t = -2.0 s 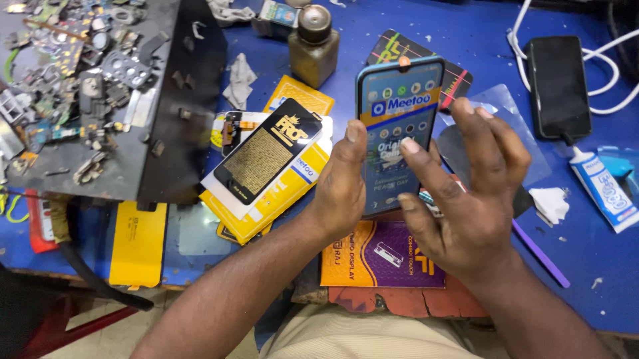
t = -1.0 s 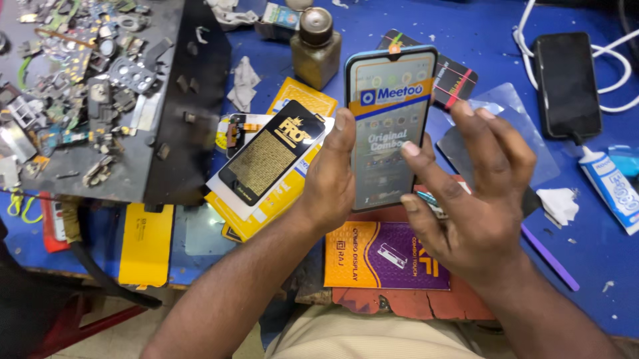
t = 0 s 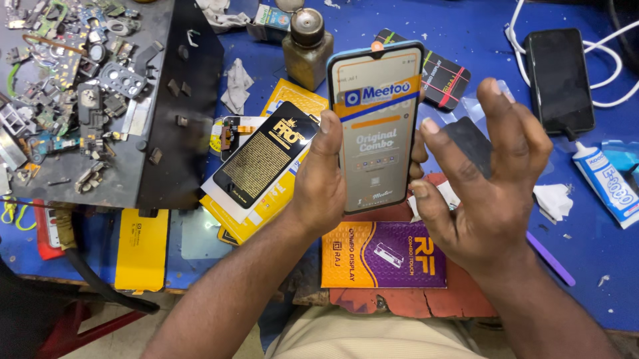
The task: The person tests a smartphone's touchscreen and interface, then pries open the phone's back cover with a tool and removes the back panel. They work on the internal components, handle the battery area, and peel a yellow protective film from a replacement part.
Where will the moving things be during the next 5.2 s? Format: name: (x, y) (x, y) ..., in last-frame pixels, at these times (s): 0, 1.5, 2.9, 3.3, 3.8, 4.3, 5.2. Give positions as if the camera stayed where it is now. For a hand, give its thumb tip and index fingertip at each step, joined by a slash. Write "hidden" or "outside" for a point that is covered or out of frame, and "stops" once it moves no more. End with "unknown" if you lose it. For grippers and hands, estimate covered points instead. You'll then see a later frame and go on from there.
blue smartphone: (376, 130) (389, 125) (388, 122) (369, 110) (368, 108) (357, 103) (312, 92)
clear Meetoo printed screen film: (376, 130) (389, 125) (388, 122) (369, 110) (368, 108) (357, 103) (312, 92)
left hand: (317, 113)/(404, 126) (334, 104)/(408, 116) (331, 94)/(415, 111) (311, 88)/(395, 97) (309, 87)/(394, 90) (294, 83)/(390, 75) (252, 76)/(342, 48)
right hand: (416, 176)/(427, 128) (413, 188)/(417, 152) (409, 192)/(415, 170) (407, 211)/(382, 196) (397, 212)/(374, 202) (420, 204)/(397, 187) (436, 118)/(436, 104)

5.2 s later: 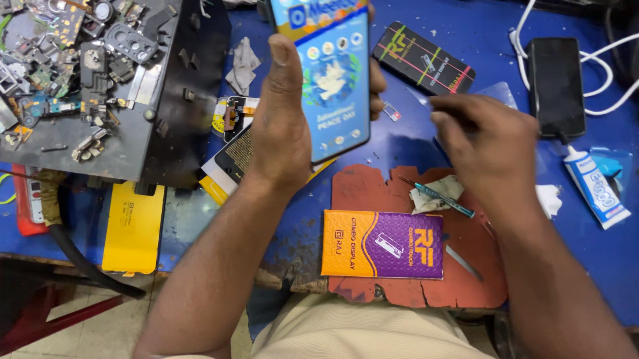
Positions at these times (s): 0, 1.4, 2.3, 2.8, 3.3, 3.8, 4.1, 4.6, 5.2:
blue smartphone: (327, 75) (421, 165) (420, 161) (422, 161) (380, 116) (377, 117) (384, 125) stops
clear Meetoo printed screen film: (327, 75) (418, 172) (417, 169) (418, 166) (380, 116) (377, 117) (384, 125) stops
small SIM tray: (391, 112) (458, 143) (448, 141) hidden hidden hidden hidden hidden hidden
left hand: (273, 51)/(359, 34) (413, 184)/(433, 171) (421, 187)/(428, 171) (420, 188)/(427, 175) (339, 64)/(412, 78) (316, 62)/(406, 81) (326, 71)/(413, 83) stops
right hand: (439, 115)/(440, 101) (452, 162)/(488, 134) (443, 151)/(470, 136) (431, 167)/(449, 138) (448, 161)/(454, 139) (401, 200)/(392, 181) (405, 189)/(407, 161) (399, 190)/(396, 159) (401, 186)/(405, 156)

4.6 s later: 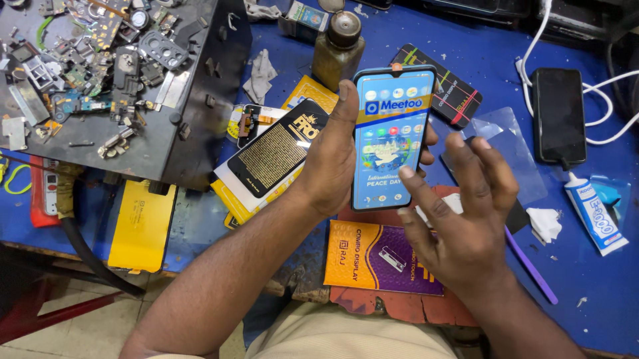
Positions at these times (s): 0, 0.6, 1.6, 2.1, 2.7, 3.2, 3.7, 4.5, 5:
blue smartphone: (390, 139) (391, 140) (383, 131) (409, 152) (399, 274) (391, 262) (386, 254) stops
clear Meetoo printed screen film: (390, 139) (391, 140) (383, 131) (409, 153) (401, 271) (391, 264) (386, 256) stops
black and gold PRO backing sheet: (281, 148) (281, 148) (281, 148) (281, 148) (281, 148) (281, 148) (281, 148) (297, 138) (297, 125)
tempered glass screen protector: (281, 148) (281, 148) (281, 148) (281, 148) (281, 148) (281, 148) (281, 148) (297, 138) (297, 125)
translucent white sleeve: (245, 193) (245, 193) (245, 193) (245, 193) (245, 193) (245, 193) (245, 193) (307, 151) hidden
left hand: (336, 84)/(421, 101) (339, 86)/(419, 99) (353, 98)/(411, 101) (389, 159)/(385, 130) (353, 270)/(369, 255) (364, 253)/(364, 228) (322, 236)/(321, 206) (295, 158)/(278, 126) (283, 139)/(273, 102)
right hand: (402, 205)/(402, 175) (405, 201)/(410, 172) (411, 189)/(421, 155) (455, 187)/(469, 158) (447, 265)/(456, 248) (422, 282)/(426, 228) (399, 290)/(396, 216) (434, 260)/(433, 239) (434, 257)/(437, 238)

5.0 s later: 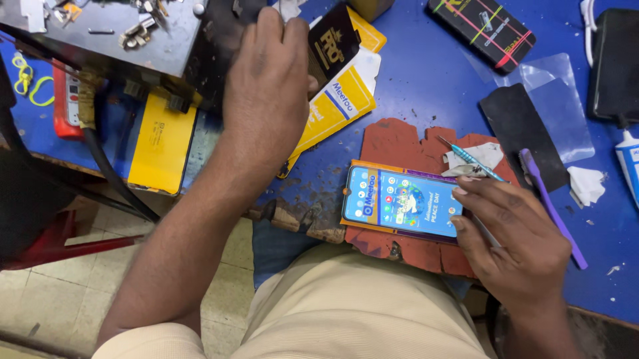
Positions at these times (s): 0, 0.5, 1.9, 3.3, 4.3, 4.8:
clear Meetoo printed screen film: (403, 201) (403, 201) (402, 204) (459, 214) (504, 254) outside
black and gold PRO backing sheet: (324, 55) (380, 42) (518, 170) (545, 164) (558, 181) (561, 166)
tempered glass screen protector: (324, 55) (381, 42) (519, 170) (548, 164) (562, 181) (565, 167)
left hand: (308, 76)/(300, 29) (380, 54)/(362, 21) (338, 205)/(341, 196) (570, 260)/(557, 247) outside/(611, 330) outside
right hand: (456, 211)/(462, 190) (411, 149)/(448, 94) (528, 223)/(512, 177) (543, 223)/(550, 180) (579, 207)/(530, 183) (625, 245)/outside

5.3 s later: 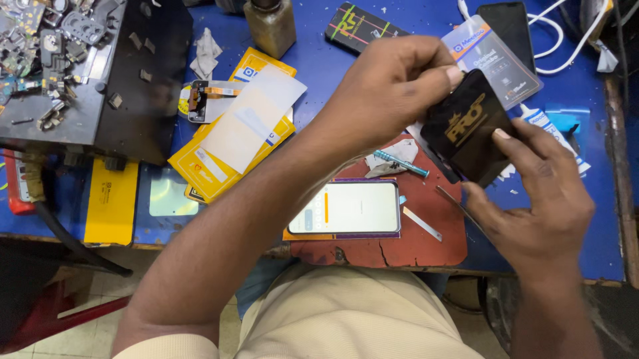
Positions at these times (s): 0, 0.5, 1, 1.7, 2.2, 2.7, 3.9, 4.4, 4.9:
black and gold PRO backing sheet: (471, 128) (494, 100) (377, 80) (356, 84) stops
tempered glass screen protector: (471, 130) (537, 133) (418, 191) (352, 203) stops
left hand: (458, 71)/(452, 90) (427, 71)/(417, 91) (331, 49)/(322, 55) (317, 251)/(296, 170) (318, 251)/(296, 170) (318, 252)/(284, 164) (319, 251)/(288, 164) stops
right hand: (467, 184)/(502, 136) (524, 169)/(598, 75) (421, 221)/(424, 152) (412, 245)/(406, 177) (418, 249)/(421, 178) (426, 254)/(424, 189) (420, 248)/(419, 178) (419, 251)/(417, 181) (417, 252)/(414, 182)

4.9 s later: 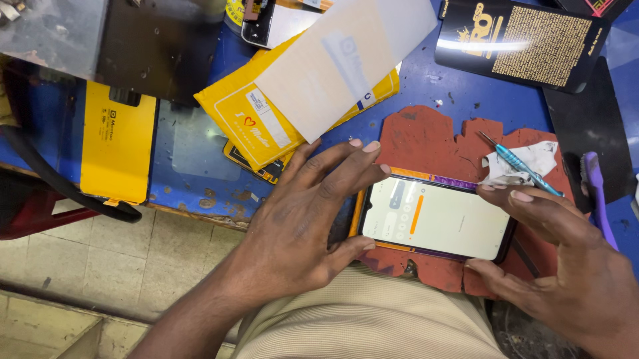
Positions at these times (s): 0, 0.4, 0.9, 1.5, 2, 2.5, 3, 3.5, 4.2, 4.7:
left hand: (371, 248)/(369, 145) (363, 245)/(362, 146) (359, 246)/(355, 146) (356, 244)/(353, 146) (349, 251)/(343, 147) (340, 248)/(332, 152) (343, 245)/(337, 149) (350, 246)/(352, 152) (358, 245)/(367, 156) (359, 244)/(370, 157)
right hand: (471, 265)/(506, 193) (468, 270)/(502, 198) (459, 269)/(509, 199) (456, 267)/(499, 194) (626, 266)/outside (575, 266)/(576, 264) (534, 257)/(543, 259) (530, 259)/(538, 259) (526, 256)/(534, 257) (524, 256)/(532, 256)

